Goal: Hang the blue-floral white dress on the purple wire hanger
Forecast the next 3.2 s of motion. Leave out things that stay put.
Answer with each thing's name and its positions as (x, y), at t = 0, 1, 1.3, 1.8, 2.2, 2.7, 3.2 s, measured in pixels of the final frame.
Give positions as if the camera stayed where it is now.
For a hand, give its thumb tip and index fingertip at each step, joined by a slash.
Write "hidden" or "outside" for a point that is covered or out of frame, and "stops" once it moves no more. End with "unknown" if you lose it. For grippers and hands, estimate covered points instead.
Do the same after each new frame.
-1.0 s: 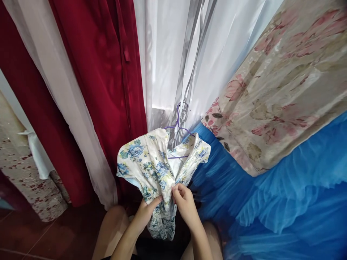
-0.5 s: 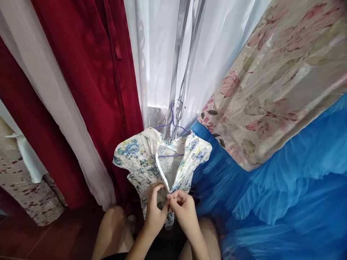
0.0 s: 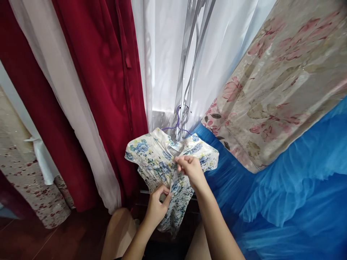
blue-floral white dress: (169, 173) (167, 168) (171, 171) (180, 197) (194, 217) (194, 176) (172, 169)
left hand: (170, 192)/(169, 197) (159, 133)/(159, 132) (131, 141)/(131, 144) (176, 169)/(178, 169) (194, 202)/(198, 202) (172, 181)/(165, 190) (137, 151)/(136, 152)
right hand: (175, 158)/(176, 166) (174, 154)/(176, 160) (169, 165)/(171, 171) (180, 200)/(182, 188) (202, 197)/(199, 188) (205, 138)/(207, 139) (195, 141)/(191, 139)

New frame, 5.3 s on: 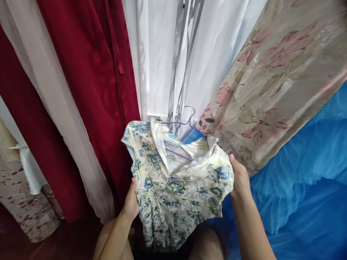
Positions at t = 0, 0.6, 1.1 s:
blue-floral white dress: (175, 184) (167, 186) (166, 185)
purple wire hanger: (183, 136) (178, 145) (178, 145)
left hand: (138, 178)/(145, 174) (163, 209)/(161, 200) (161, 216)/(161, 202)
right hand: (228, 156)/(223, 162) (196, 195)/(193, 198) (172, 195)/(173, 204)

